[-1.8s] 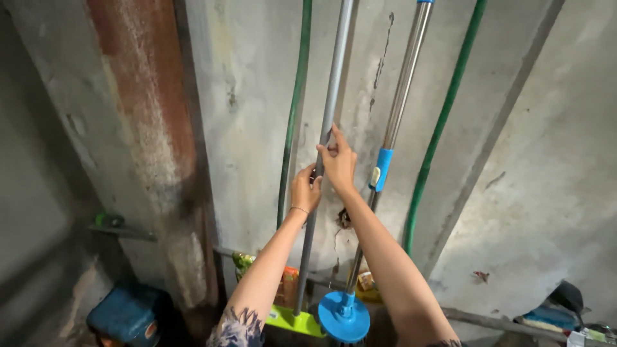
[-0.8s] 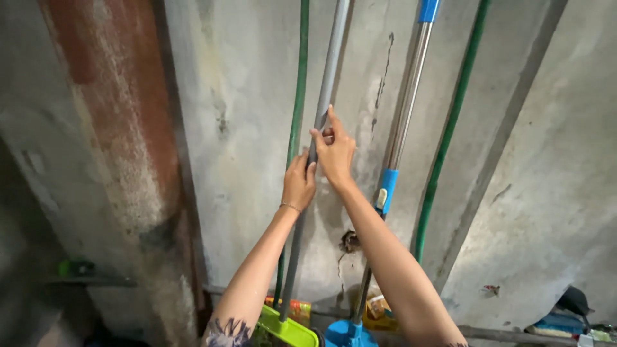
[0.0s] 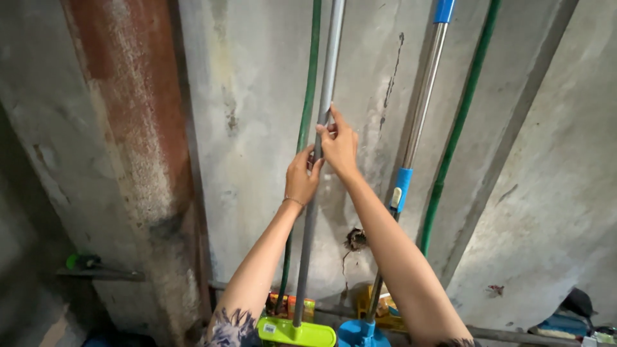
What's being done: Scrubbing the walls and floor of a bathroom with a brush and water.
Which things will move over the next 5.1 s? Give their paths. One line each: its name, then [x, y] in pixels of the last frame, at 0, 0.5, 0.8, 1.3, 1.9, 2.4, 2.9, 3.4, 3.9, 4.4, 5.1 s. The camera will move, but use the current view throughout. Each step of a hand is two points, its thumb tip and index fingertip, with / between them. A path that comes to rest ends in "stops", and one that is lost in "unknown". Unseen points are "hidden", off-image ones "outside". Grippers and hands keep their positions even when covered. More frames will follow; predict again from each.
gray-handled broom with lime green head: [317, 159] [320, 165] [318, 169] [320, 170] [310, 176] [292, 190] [262, 310] stops
left hand: [320, 160]/[314, 147] [325, 158]/[317, 150] [321, 159]/[313, 155] [325, 165]/[313, 160] [315, 175]/[307, 168] [296, 190]/[279, 161] [290, 227]/[278, 190] [329, 321]/[317, 276] outside outside outside
right hand: [320, 128]/[332, 105] [323, 129]/[333, 104] [321, 134]/[330, 110] [322, 140]/[333, 109] [314, 152]/[324, 121] [289, 178]/[303, 145] [292, 222]/[292, 187] [334, 314]/[333, 275] outside outside outside

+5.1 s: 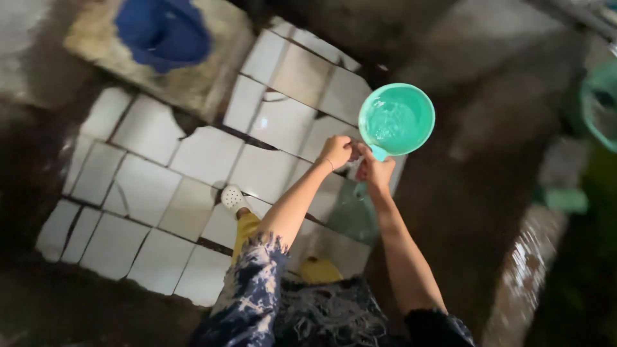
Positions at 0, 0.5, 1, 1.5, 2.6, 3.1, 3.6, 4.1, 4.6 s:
mint green water dipper: [396, 121] [205, 59] [195, 89] [189, 80] [240, 46] [255, 30] [387, 71] outside [548, 331]
left hand: [352, 144]/[353, 146] [211, 99]/[217, 104] [180, 101]/[168, 97] [180, 96]/[165, 89] [236, 104]/[224, 92] [252, 99]/[242, 88] [355, 124]/[349, 109] [503, 232]/[521, 215] [529, 290]/[555, 274]
right hand: [361, 145]/[366, 157] [228, 101]/[229, 104] [213, 111]/[218, 117] [203, 105]/[207, 112] [254, 88]/[257, 69] [276, 82]/[279, 56] [379, 127]/[391, 106] [546, 247]/[594, 257] [503, 324]/[522, 337]

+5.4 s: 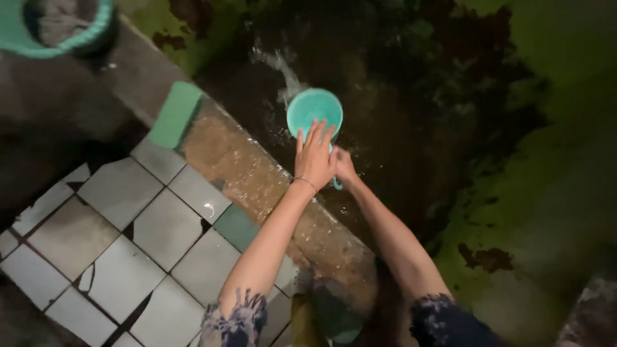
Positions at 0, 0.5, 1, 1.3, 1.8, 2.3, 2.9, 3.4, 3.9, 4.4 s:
mint green water dipper: [314, 116] [299, 90] [267, 101] [298, 121] stops
green scrub brush: [176, 115] [176, 115] [176, 115] [176, 115] [198, 105] [215, 191] [432, 285] [550, 338] [472, 280] [393, 247]
pale pink bottle with white pump: outside outside outside outside outside outside outside [616, 324] outside outside
left hand: [336, 150]/[331, 126] [290, 142]/[272, 122] [248, 163]/[229, 137] [221, 188]/[200, 161] [196, 221]/[175, 200] [225, 176]/[235, 174] [409, 251]/[408, 250] [504, 283]/[486, 286] [438, 242]/[441, 241] [378, 226]/[378, 226]
right hand: [325, 151]/[322, 148] [304, 133]/[305, 136] [270, 138]/[284, 116] [213, 138]/[208, 115] [213, 130]/[203, 107] [265, 185]/[260, 172] [525, 314]/[521, 305] [579, 273]/outside outside [416, 245]/[426, 232]

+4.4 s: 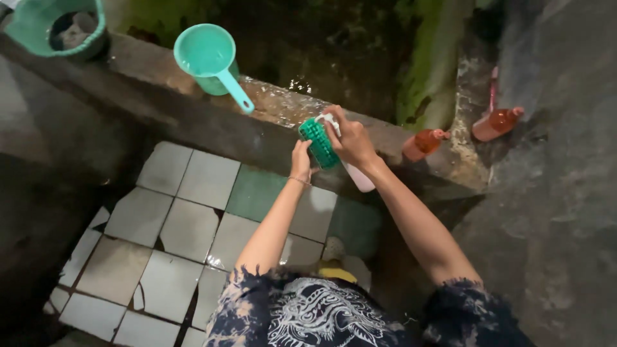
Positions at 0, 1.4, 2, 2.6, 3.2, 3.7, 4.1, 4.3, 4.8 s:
green scrub brush: [319, 143] [343, 136] [347, 121] [345, 120] [354, 119] [384, 104] [447, 109] [438, 113] [380, 114]
pale pink bottle with white pump: [351, 164] [386, 132] [377, 129] [369, 136] [379, 131] [418, 111] [482, 109] [481, 117] [473, 102]
left hand: [310, 141]/[312, 142] [331, 133]/[333, 131] [336, 119]/[338, 119] [334, 115]/[339, 114] [342, 115]/[348, 113] [372, 100]/[378, 98] [435, 101]/[438, 105] [427, 105]/[428, 110] [370, 107]/[374, 110]
right hand: [324, 124]/[326, 110] [395, 123]/[394, 109] [383, 107]/[374, 105] [368, 114]/[372, 101] [375, 116]/[370, 111] [423, 93]/[422, 90] [496, 83]/[502, 83] [499, 94]/[505, 94] [479, 76]/[492, 69]

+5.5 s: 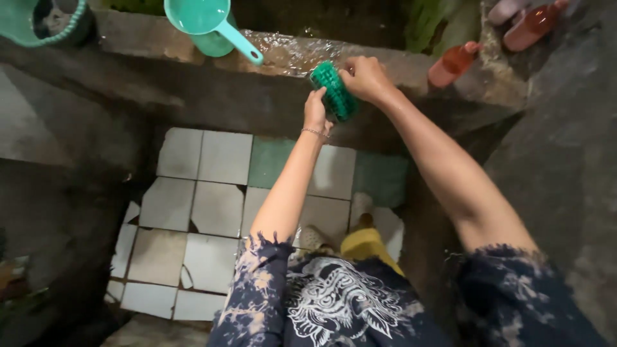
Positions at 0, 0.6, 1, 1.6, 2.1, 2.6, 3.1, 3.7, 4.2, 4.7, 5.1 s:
green scrub brush: [335, 91] [319, 104] [319, 104] [348, 115] [377, 134] [358, 116] [349, 89] [344, 92] [350, 83] [347, 88] [366, 81]
left hand: [324, 87]/[328, 89] [310, 102]/[314, 106] [311, 103]/[316, 106] [337, 112]/[336, 113] [365, 131]/[364, 132] [346, 133]/[334, 126] [337, 102]/[326, 88] [331, 86]/[329, 71] [324, 90]/[326, 76] [331, 91]/[330, 78] [337, 91]/[328, 78]
right hand: [340, 71]/[347, 70] [335, 106]/[334, 99] [337, 112]/[336, 103] [351, 97]/[353, 99] [385, 127]/[380, 125] [362, 124]/[347, 114] [358, 96]/[342, 91] [351, 93]/[337, 92] [350, 92]/[338, 92] [353, 91]/[337, 91] [367, 87]/[356, 81]

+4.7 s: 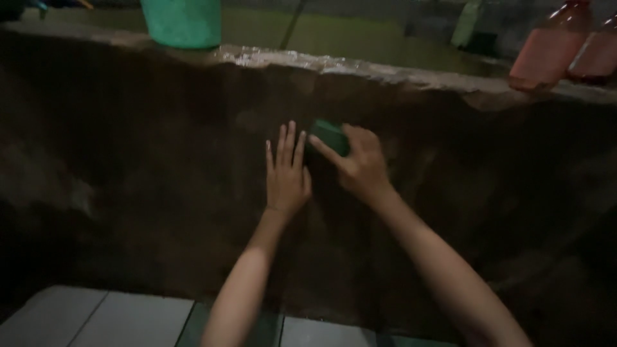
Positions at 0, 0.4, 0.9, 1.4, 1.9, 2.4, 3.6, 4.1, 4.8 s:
green scrub brush: [331, 139] [359, 138] [417, 148] [367, 149] [320, 145] [308, 155] [288, 177] [301, 99] [263, 108]
left hand: [303, 166]/[302, 132] [313, 163]/[299, 126] [324, 166]/[314, 131] [323, 172]/[314, 135] [290, 179]/[281, 140] [275, 175]/[268, 137] [257, 184]/[258, 142] [242, 178]/[241, 137] [225, 178]/[224, 138]
right hand: [340, 150]/[313, 138] [360, 157]/[344, 132] [416, 170]/[406, 141] [369, 168]/[347, 149] [329, 158]/[301, 148] [305, 166]/[287, 159] [288, 185]/[273, 177] [301, 116]/[274, 100] [247, 142]/[232, 130]

